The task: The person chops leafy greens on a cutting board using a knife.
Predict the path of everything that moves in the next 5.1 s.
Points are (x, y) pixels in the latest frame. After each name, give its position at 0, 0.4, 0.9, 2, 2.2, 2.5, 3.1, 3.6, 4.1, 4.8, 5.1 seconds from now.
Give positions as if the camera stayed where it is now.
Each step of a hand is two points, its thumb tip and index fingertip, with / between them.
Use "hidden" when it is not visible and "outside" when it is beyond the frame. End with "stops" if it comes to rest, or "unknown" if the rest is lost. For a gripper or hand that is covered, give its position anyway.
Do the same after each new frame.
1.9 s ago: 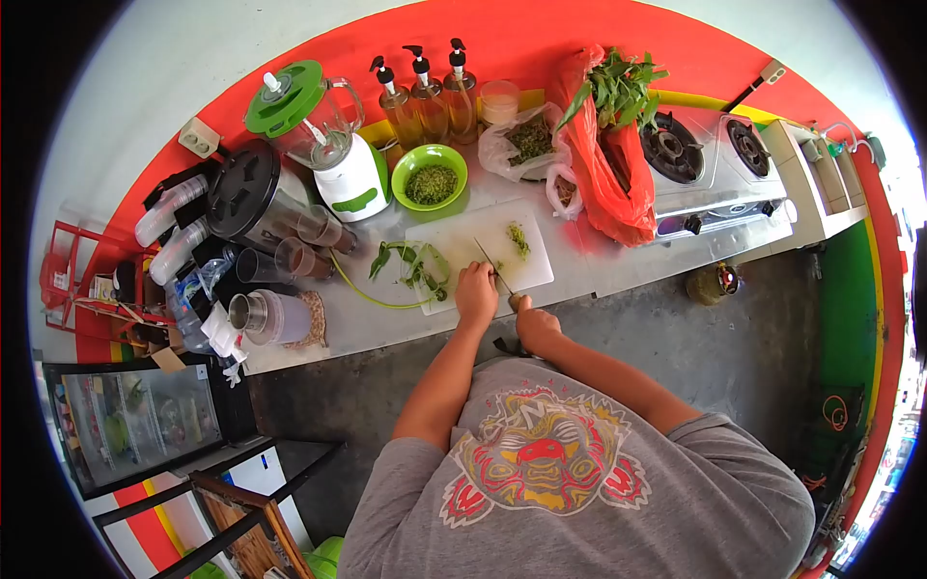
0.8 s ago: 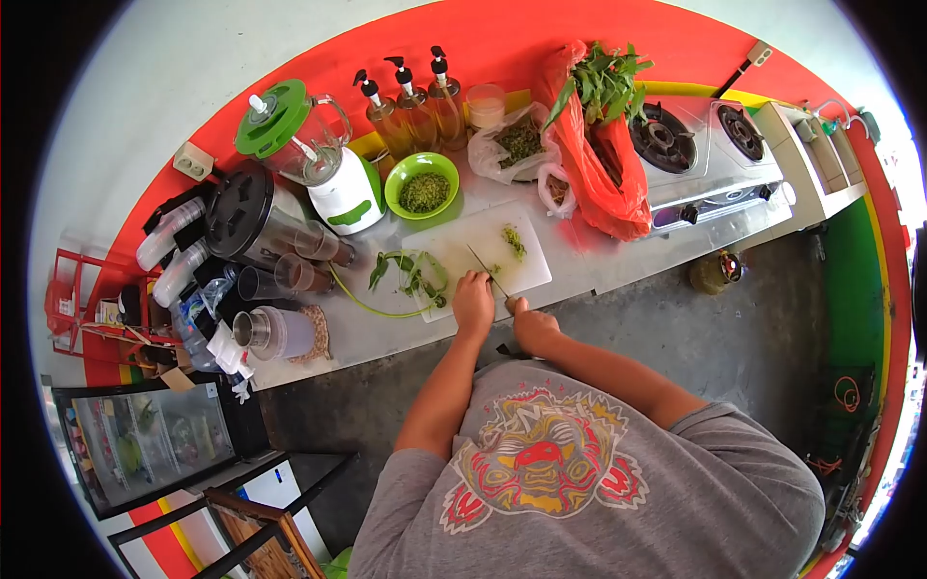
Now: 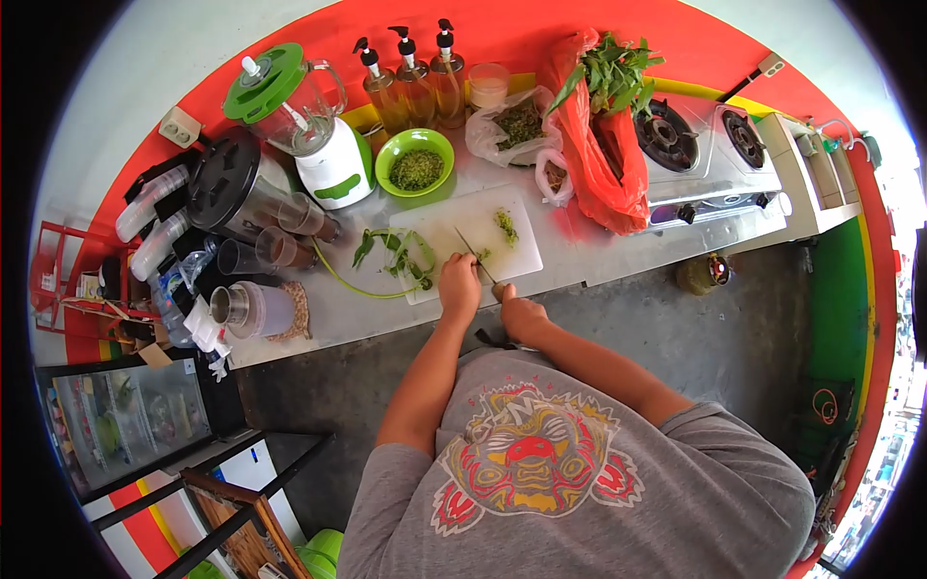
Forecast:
left hand: (474, 266)/(474, 263) (472, 266)/(473, 266) (470, 268)/(471, 266) (469, 270)/(470, 266) (471, 273)/(471, 268) (466, 269)/(466, 268) (467, 270)/(467, 269) (463, 272)/(463, 269) stops

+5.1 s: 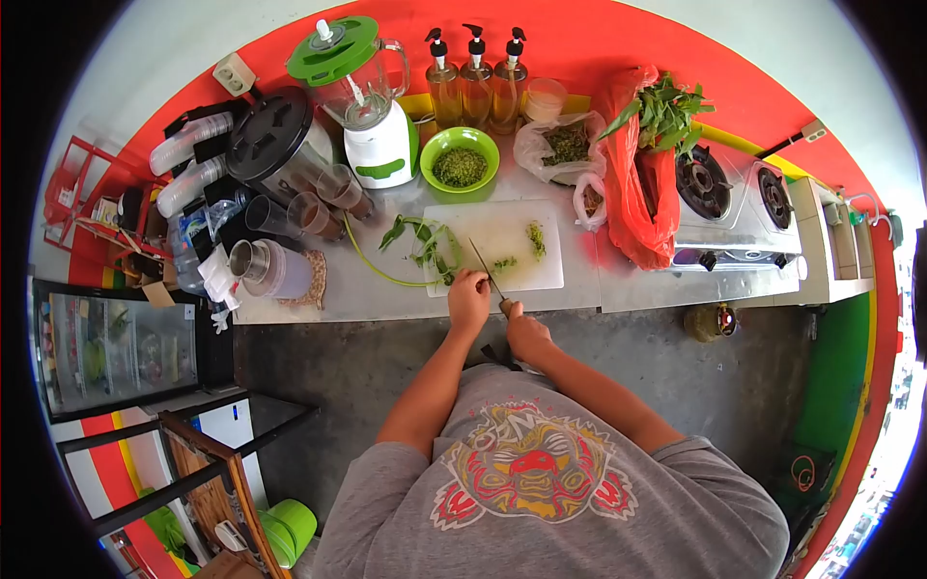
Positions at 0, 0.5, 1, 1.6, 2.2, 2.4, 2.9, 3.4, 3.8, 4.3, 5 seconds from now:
kitchen knife with wooden handle: (491, 276) (489, 276) (488, 279) (488, 282) (499, 278) (493, 291) (538, 269) (540, 250) (523, 274) (541, 268) (523, 279)
small bunch of sliced greens: (503, 265) (501, 264) (500, 266) (500, 265) (505, 264) (505, 264) (535, 245) stops
left hand: (484, 281)/(484, 278) (483, 282)/(483, 278) (482, 284)/(482, 280) (482, 284)/(481, 281) (478, 280)/(476, 279) (472, 279)/(470, 277) (473, 279)/(471, 278) (457, 267)/(453, 258) (455, 263)/(449, 256) (443, 260)/(439, 252) (485, 273)/(480, 268)
right hand: (516, 341)/(521, 311) (514, 330)/(519, 309) (511, 337)/(518, 313) (508, 343)/(515, 317) (504, 331)/(519, 312) (515, 338)/(521, 316) (549, 320)/(561, 297) (552, 299)/(562, 276) (545, 300)/(555, 295) (555, 295)/(565, 295) (543, 307)/(546, 314)

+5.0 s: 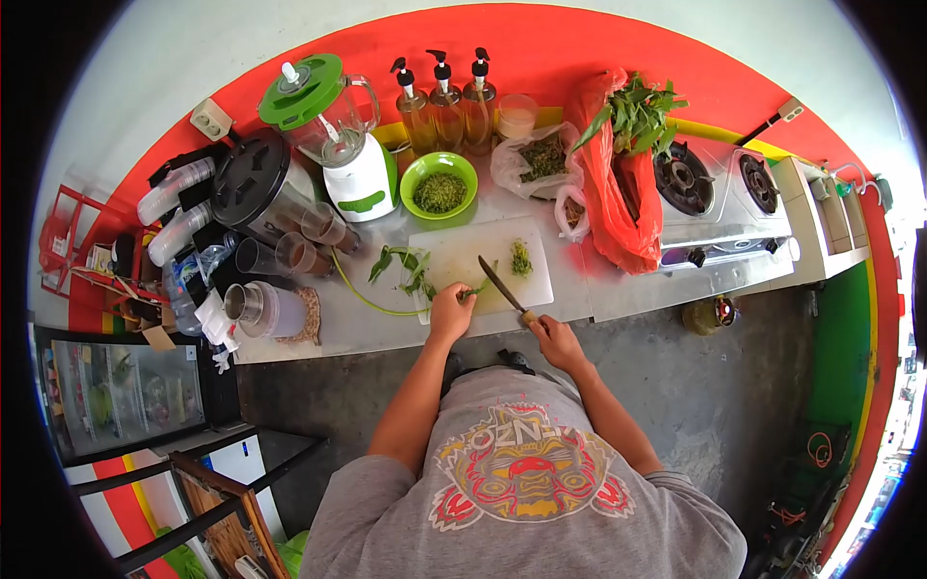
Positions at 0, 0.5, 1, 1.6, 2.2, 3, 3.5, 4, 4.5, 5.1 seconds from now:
single green leaf: (471, 291) (477, 295) (481, 290) (489, 287) stops
left hand: (474, 296)/(468, 292) (421, 296)/(421, 294) (454, 318)/(476, 300) (482, 308)/(488, 288) (485, 310)/(486, 289) (484, 310)/(484, 287) (483, 303)/(485, 288) (487, 292)/(486, 289) stops
right hand: (534, 324)/(538, 331) (529, 326)/(536, 331) (526, 319)/(535, 316) (526, 321)/(537, 315) (506, 327)/(524, 321) (516, 340)/(525, 318) (519, 339)/(525, 320) (520, 352)/(527, 330) stops

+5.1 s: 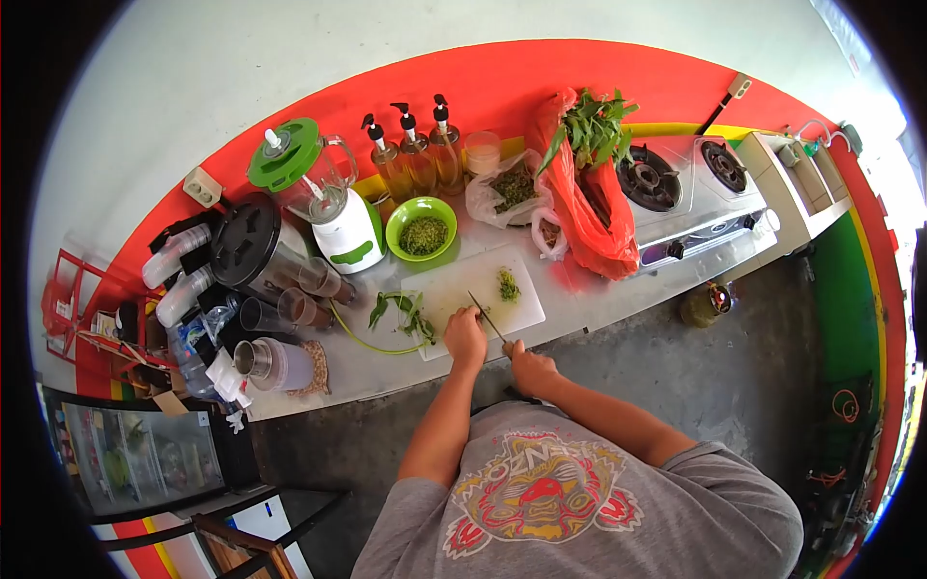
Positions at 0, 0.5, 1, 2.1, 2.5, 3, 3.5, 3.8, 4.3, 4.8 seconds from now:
kitchen knife with wooden handle: (494, 327) (490, 323) (484, 317) (483, 323) (483, 324) (477, 318) (475, 318) (480, 324) (483, 330) (513, 308)
right hand: (521, 376)/(522, 349) (520, 374)/(523, 349) (512, 356)/(515, 339) (513, 369)/(515, 353) (515, 376)/(516, 352) (511, 364)/(511, 342) (509, 365)/(508, 342) (513, 377)/(513, 350) (509, 370)/(514, 349) (528, 354)/(538, 332)

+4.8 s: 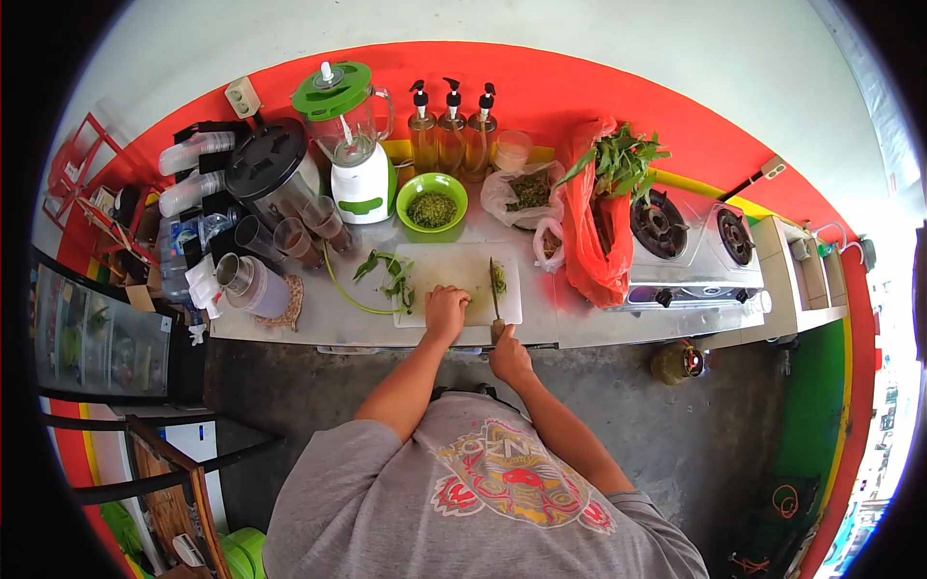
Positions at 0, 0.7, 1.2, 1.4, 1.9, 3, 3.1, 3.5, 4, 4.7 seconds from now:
kitchen knife with wooden handle: (495, 303) (476, 308) (475, 301) (474, 301) (473, 305) stops
right hand: (496, 351)/(512, 333) (482, 363)/(490, 346) (484, 356)/(495, 330) (484, 357)/(496, 331) (482, 361)/(492, 338) (481, 364)/(491, 343) (480, 365)/(490, 345) (481, 365)/(489, 349) (483, 354)/(490, 340) (480, 362)/(488, 344)

